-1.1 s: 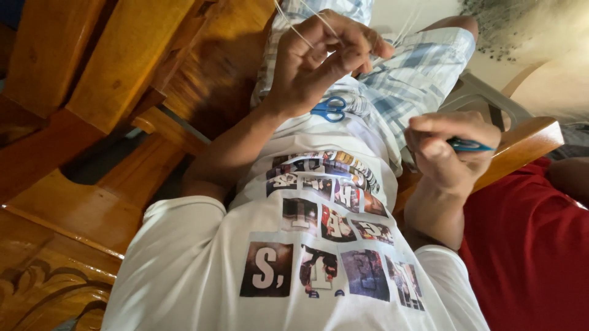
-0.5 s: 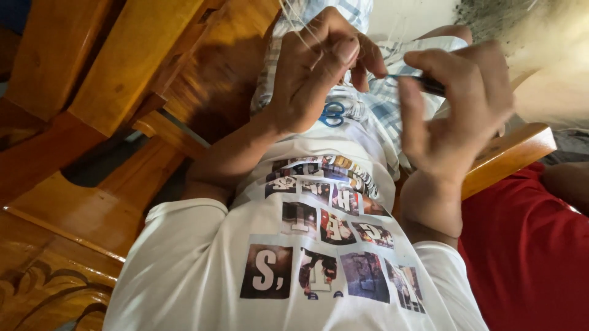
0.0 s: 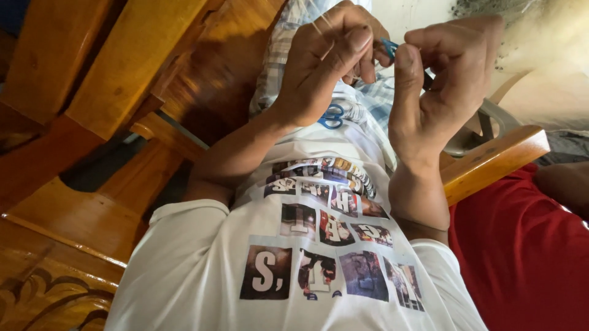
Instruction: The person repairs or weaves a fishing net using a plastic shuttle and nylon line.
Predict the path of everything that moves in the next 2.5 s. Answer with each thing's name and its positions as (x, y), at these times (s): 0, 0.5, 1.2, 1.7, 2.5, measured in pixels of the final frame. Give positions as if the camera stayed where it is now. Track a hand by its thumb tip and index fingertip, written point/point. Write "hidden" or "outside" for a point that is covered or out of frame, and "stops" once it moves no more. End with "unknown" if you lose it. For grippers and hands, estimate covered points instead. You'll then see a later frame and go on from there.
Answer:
blue plastic netting shuttle: (410, 64) (408, 71) (395, 62) (399, 94) (403, 131)
translucent nylon fishing net: (320, 26) (330, 40) (318, 36) (288, 9) hidden
left hand: (361, 43)/(384, 49) (373, 58)/(389, 65) (371, 60)/(382, 71) (345, 11)/(360, 29) (364, 24)/(364, 31)
right hand: (405, 43)/(416, 42) (416, 62)/(424, 54) (406, 57)/(412, 54) (406, 190)/(386, 183) (372, 113)/(362, 101)

